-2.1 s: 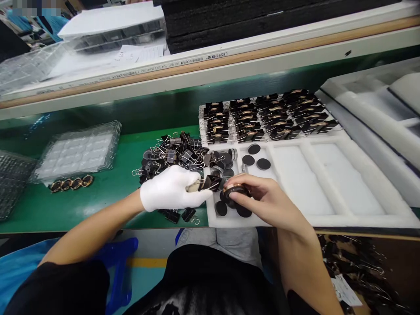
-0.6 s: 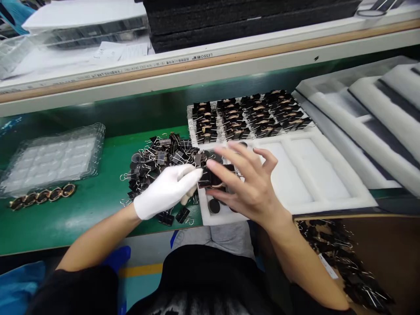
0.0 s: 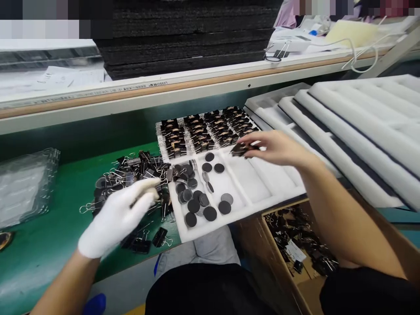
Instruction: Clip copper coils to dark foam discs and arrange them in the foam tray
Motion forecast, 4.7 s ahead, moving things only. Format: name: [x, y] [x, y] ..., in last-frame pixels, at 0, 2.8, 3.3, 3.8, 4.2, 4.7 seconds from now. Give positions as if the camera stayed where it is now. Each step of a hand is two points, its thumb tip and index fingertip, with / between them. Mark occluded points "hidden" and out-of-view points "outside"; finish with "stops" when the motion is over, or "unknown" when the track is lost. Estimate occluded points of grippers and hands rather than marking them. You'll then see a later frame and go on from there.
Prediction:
copper coil with foam discs and clip: [245, 149] [259, 144] stops
black binder clip: [237, 151] [252, 146] stops
copper coil ring: [3, 240] [49, 205] [87, 199] [134, 191] [182, 183] [179, 184]
dark foam discs: hidden [183, 183] [168, 185] [187, 180] [186, 184] [183, 184]
left hand: [151, 195]/[160, 182] [76, 204]/[70, 200] unknown
right hand: [243, 154]/[235, 145] [183, 184]/[187, 177] [173, 190]/[165, 190] [186, 192]/[189, 171] [188, 180]/[185, 172] [185, 181]/[185, 175]

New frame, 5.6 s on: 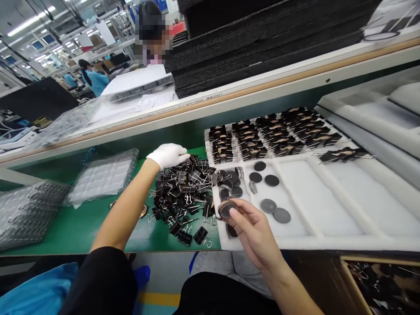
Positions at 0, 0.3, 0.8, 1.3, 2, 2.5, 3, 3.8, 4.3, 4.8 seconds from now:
copper coil ring: [227, 208] [225, 201] [231, 216] [239, 207] [232, 208] [254, 204] [246, 211] [232, 215] [245, 205] [236, 216]
dark foam discs: [228, 211] [226, 204] [232, 219] [239, 209] [233, 210] [255, 206] [248, 214] [232, 218] [246, 208] [237, 220]
black binder clip: hidden [207, 180] [222, 205] [223, 206] [221, 211] [247, 215] [239, 226] [228, 229] [248, 222] [252, 221]
black binder clip: hidden hidden hidden hidden hidden hidden [183, 164] [219, 204] [221, 201] [220, 216]
left hand: [188, 155]/[178, 160] [198, 165]/[184, 179] [212, 215]/[195, 211] [210, 212]/[195, 214] [211, 216]/[198, 223] [177, 159]/[173, 163] [180, 163]/[178, 165] [214, 210]/[202, 210] [216, 207]/[199, 210] [218, 224]/[199, 222]
right hand: [230, 209]/[226, 203] [227, 205]/[223, 198] [229, 222]/[225, 214] [239, 209]/[235, 201] [230, 211]/[225, 206] [255, 202]/[247, 203] [243, 216]/[239, 216] [229, 217]/[220, 216] [240, 208]/[232, 205] [233, 224]/[230, 222]

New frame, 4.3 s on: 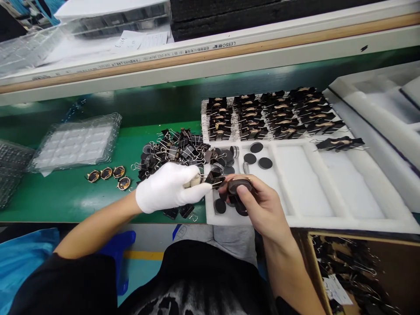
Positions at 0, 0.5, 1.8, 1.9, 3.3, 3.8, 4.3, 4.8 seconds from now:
copper coil ring: [240, 185] [229, 195] [354, 147] [350, 146] hidden hidden [339, 153] [339, 153]
dark foam discs: [240, 187] [230, 198] [353, 149] [348, 148] hidden hidden [339, 155] [339, 155]
black binder clip: [240, 201] [246, 197] [365, 147] [361, 145] hidden hidden hidden hidden
black binder clip: [215, 179] [212, 195] [335, 150] [332, 150] hidden hidden [325, 155] [325, 155]
copper coil ring: [123, 183] [123, 183] [123, 183] [123, 183] [121, 185] [120, 183] [179, 185] [203, 199]
dark foam discs: hidden hidden hidden hidden hidden [186, 192] [178, 191] [200, 202]
left hand: [207, 185]/[188, 187] [208, 202]/[187, 199] [187, 181]/[197, 174] [186, 182]/[195, 175] [126, 190]/[118, 175] [127, 184]/[119, 178] [168, 184]/[178, 174] [184, 193]/[186, 177]
right hand: [233, 188]/[225, 184] [223, 203]/[219, 200] [353, 151]/[351, 147] [347, 151]/[343, 146] unknown

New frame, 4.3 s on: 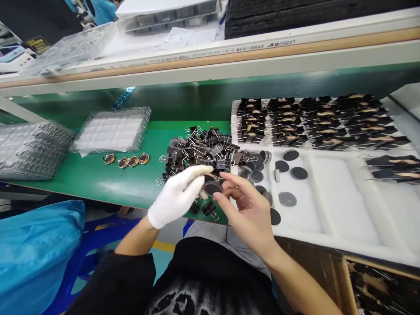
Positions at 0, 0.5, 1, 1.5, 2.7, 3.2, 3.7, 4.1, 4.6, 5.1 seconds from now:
copper coil ring: [211, 180] [231, 197] [243, 192] [257, 199] [270, 178] [266, 179] [281, 187] [273, 190] [268, 191] [255, 192]
dark foam discs: [213, 186] [232, 201] [243, 195] [257, 203] [268, 182] [264, 183] [281, 191] [273, 193] [267, 195] [255, 196]
black binder clip: hidden hidden [223, 166] [243, 189] [249, 183] [248, 181] [270, 202] [263, 204] [257, 205] [245, 205]
left hand: [202, 178]/[211, 170] [215, 189]/[217, 174] [216, 158]/[218, 159] [240, 209]/[211, 190] [236, 187]/[223, 190] [237, 184]/[227, 188] [200, 147]/[191, 149] [200, 149]/[200, 140] [206, 145]/[199, 143] [202, 135]/[196, 133]
right hand: [218, 194]/[220, 174] [233, 203]/[228, 198] [243, 198]/[238, 190] [254, 199]/[247, 195] [269, 183]/[261, 180] [264, 184]/[259, 179] [284, 185]/[272, 189] [272, 188]/[263, 190] [267, 191]/[258, 192] [251, 191]/[244, 192]

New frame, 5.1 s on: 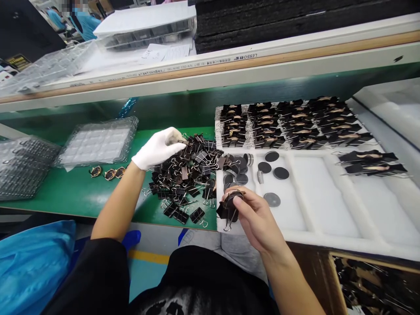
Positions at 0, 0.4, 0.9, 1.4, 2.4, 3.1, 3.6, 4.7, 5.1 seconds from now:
copper coil ring: [235, 197] [230, 198] [230, 200] [223, 196] [221, 204] [219, 196] [223, 196] [235, 198] [248, 194]
dark foam discs: [235, 200] [230, 202] [230, 204] [222, 200] [221, 209] [218, 199] [223, 199] [235, 200] [248, 198]
black binder clip: [226, 211] [222, 211] [224, 213] [217, 208] [208, 213] [234, 206] [233, 204] [250, 203] [263, 199]
black binder clip: hidden hidden [187, 150] [217, 174] [201, 184] [206, 189] [212, 190] [222, 194] [235, 193]
left hand: [184, 143]/[180, 142] [181, 137]/[174, 141] [181, 146]/[178, 142] [217, 178]/[209, 179] [203, 188]/[204, 174] [206, 190]/[203, 179] [210, 190]/[204, 185] [218, 187]/[206, 206] [227, 195]/[221, 203]
right hand: [232, 196]/[226, 197] [227, 197]/[221, 199] [227, 200]/[221, 200] [217, 200]/[211, 197] [224, 205]/[225, 194] [221, 199]/[217, 194] [222, 201]/[221, 202] [232, 203]/[241, 171] [239, 200]/[246, 188]

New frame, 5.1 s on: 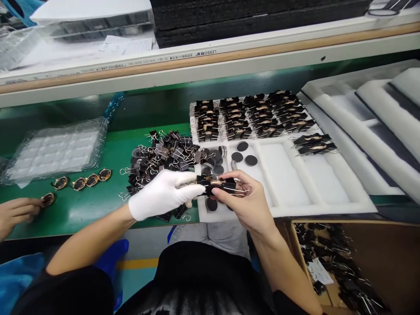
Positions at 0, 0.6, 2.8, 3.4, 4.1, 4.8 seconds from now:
copper coil ring: [215, 183] [252, 182] hidden [313, 161] hidden hidden
dark foam discs: [215, 186] [251, 185] hidden [314, 163] hidden hidden
black binder clip: [228, 186] [267, 185] hidden [326, 160] hidden hidden
black binder clip: [203, 184] [229, 182] hidden [301, 162] [301, 162] hidden
copper coil ring: [104, 175] [104, 175] [122, 166] [171, 175] [188, 185] [186, 190]
dark foam discs: hidden hidden [247, 186] [189, 182] [193, 187] [190, 194]
left hand: [202, 187]/[198, 197] [223, 190]/[228, 177] [130, 170]/[125, 163] [170, 166]/[173, 160] [195, 196]/[199, 174] [115, 157]/[111, 173]
right hand: [213, 190]/[219, 179] [247, 191]/[240, 180] [246, 194]/[246, 183] [193, 185]/[189, 177] [195, 187]/[193, 181] [191, 187]/[186, 186]

